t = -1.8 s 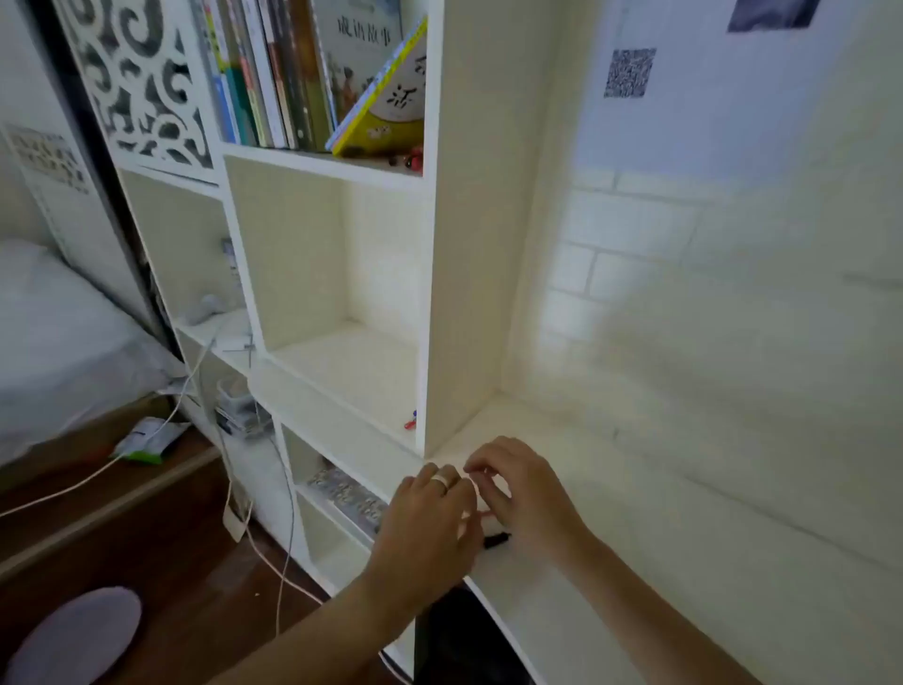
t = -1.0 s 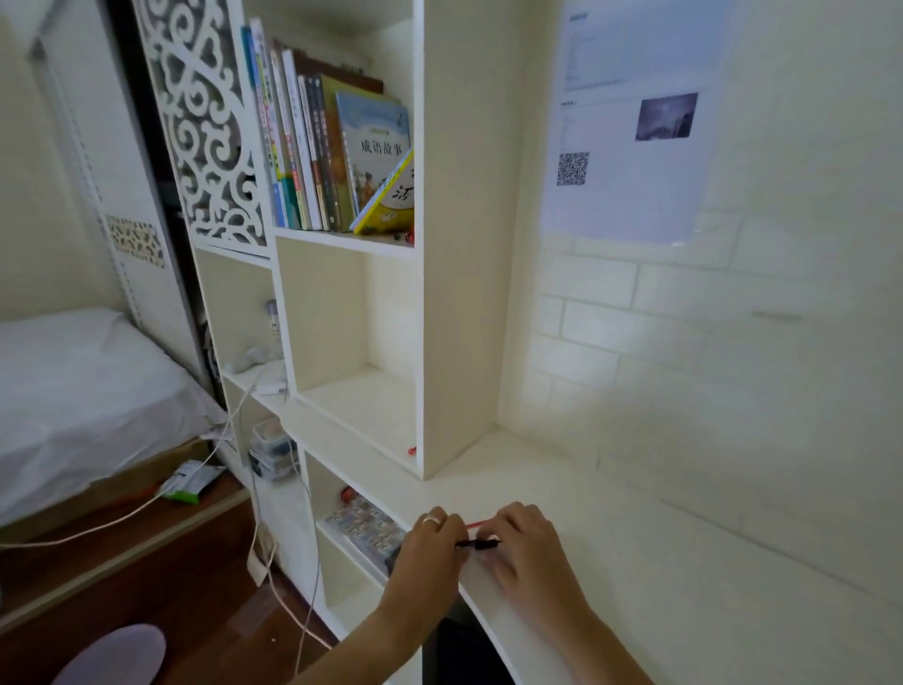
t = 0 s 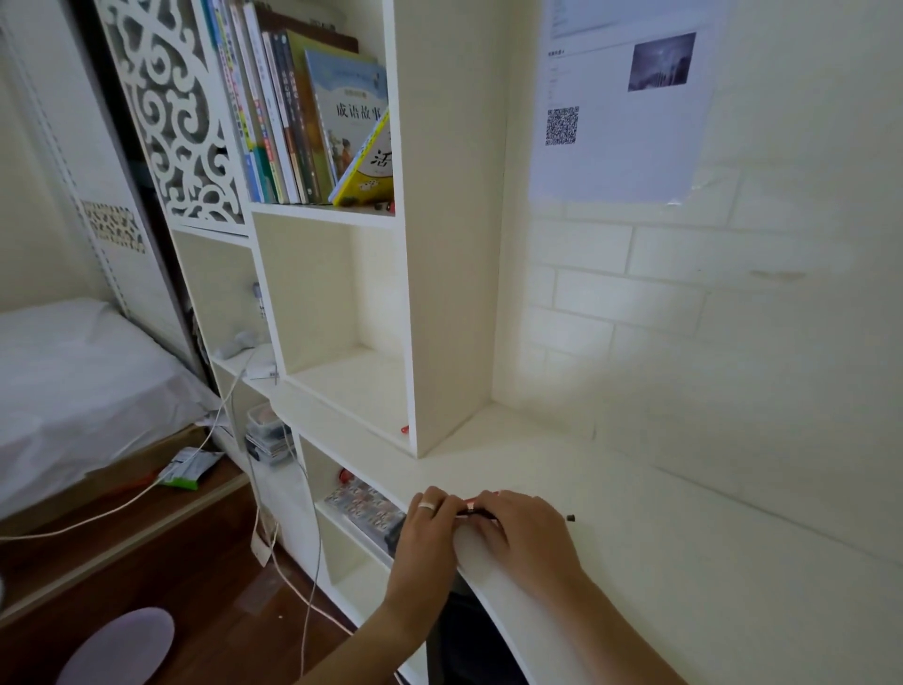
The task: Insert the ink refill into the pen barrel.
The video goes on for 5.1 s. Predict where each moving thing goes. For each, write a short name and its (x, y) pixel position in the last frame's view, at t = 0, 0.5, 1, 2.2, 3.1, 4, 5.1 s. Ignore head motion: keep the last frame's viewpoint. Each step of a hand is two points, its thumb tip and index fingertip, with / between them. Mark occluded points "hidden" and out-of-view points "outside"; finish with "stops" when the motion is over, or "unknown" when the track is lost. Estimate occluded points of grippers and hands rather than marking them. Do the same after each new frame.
pen barrel with black grip: (522, 516) (525, 507) (524, 506) (523, 505) (528, 510) (539, 507) (539, 504)
pen cap with black clip: (464, 513) (441, 455) stops
small silver pen tip cone: hidden (473, 500) (476, 500) hidden hidden hidden (472, 455)
left hand: (458, 532)/(471, 511) (437, 459)/(439, 455) (431, 452)/(437, 453) (455, 509)/(467, 509) (455, 492)/(460, 499) (455, 440)/(468, 447) (463, 486)/(462, 496)
right hand: (476, 510)/(472, 512) (494, 505)/(489, 511) (494, 506)/(488, 509) (485, 505)/(481, 507) (480, 507)/(477, 503) (492, 500)/(494, 508) (492, 498)/(488, 501)

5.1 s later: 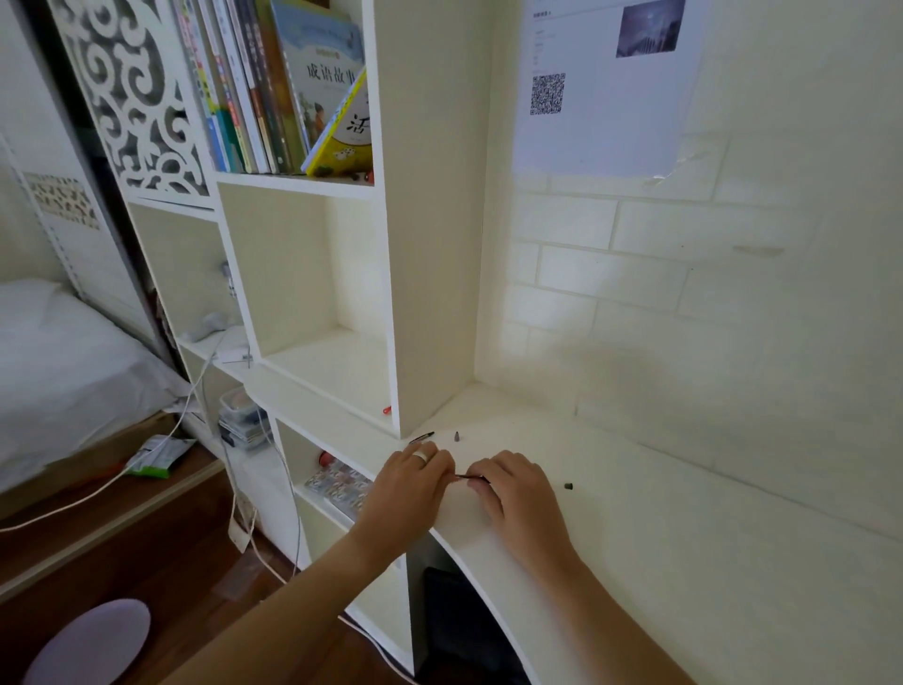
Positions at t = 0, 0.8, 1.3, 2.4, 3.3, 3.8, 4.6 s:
black ink refill: (463, 477) (429, 450) (451, 454) stops
left hand: (448, 466)/(446, 476) (406, 452)/(409, 454) (444, 456)/(440, 455) (421, 484)/(426, 471) (444, 478)/(449, 481) (446, 477)/(451, 466) (456, 474)/(461, 483)
right hand: (477, 477)/(473, 480) (498, 467)/(495, 477) (494, 468)/(492, 474) (502, 471)/(493, 476) (481, 477)/(472, 481) (490, 483)/(476, 480) (471, 479)/(467, 482)

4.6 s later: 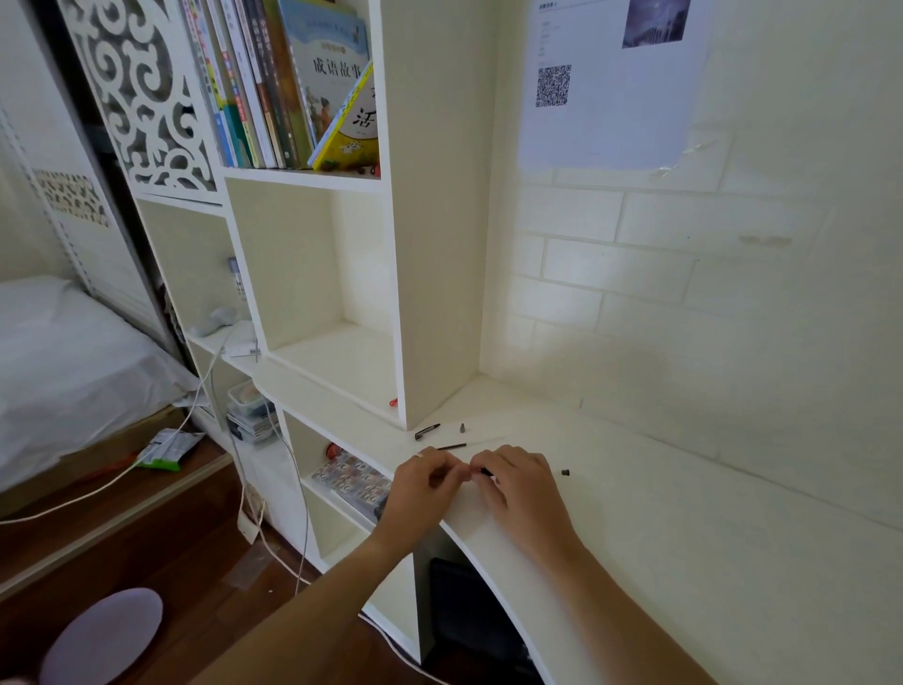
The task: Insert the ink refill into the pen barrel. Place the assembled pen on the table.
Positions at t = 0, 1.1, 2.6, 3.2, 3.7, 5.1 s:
pen barrel with black grip: (522, 472) (530, 476) (539, 479) (527, 476) stops
small silver pen tip cone: (461, 428) (461, 428) (471, 464) stops
left hand: (463, 467)/(468, 476) (426, 432)/(426, 431) (460, 464)/(469, 463) (473, 471)/(477, 468) stops
right hand: (478, 472)/(474, 475) (493, 480)/(487, 481) (497, 470)/(496, 473) (497, 477)/(488, 471) (498, 470)/(488, 470) (492, 476)/(490, 475)

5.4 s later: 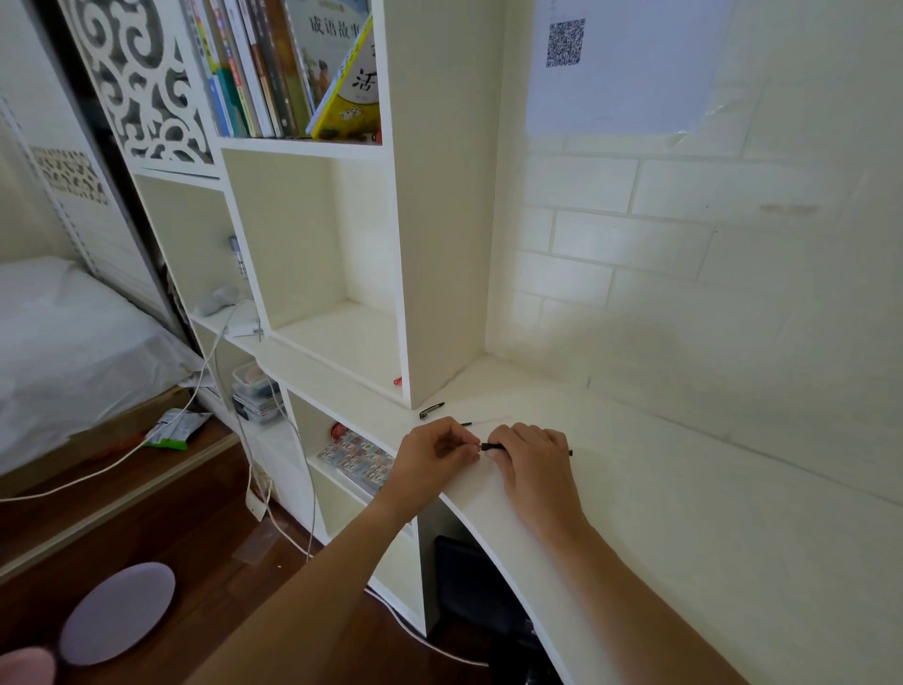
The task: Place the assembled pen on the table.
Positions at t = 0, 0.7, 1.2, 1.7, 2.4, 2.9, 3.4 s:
pen barrel with black grip: (526, 449) (528, 447) (530, 446) (530, 447) (523, 453) (517, 446) (503, 446)
pen cap with black clip: (430, 410) (430, 410) (439, 401) (463, 430) (469, 444) (463, 442) (456, 448)
left hand: (474, 450)/(476, 449) (421, 405)/(424, 407) (426, 408)/(429, 406) (448, 429)/(458, 427) (459, 445)/(472, 442) (455, 443)/(464, 441) (451, 444)/(454, 443)
right hand: (499, 450)/(494, 451) (503, 441)/(502, 448) (505, 441)/(503, 445) (503, 443)/(503, 443) (502, 453)/(498, 456) (500, 448)/(491, 444) (526, 451)/(514, 439)

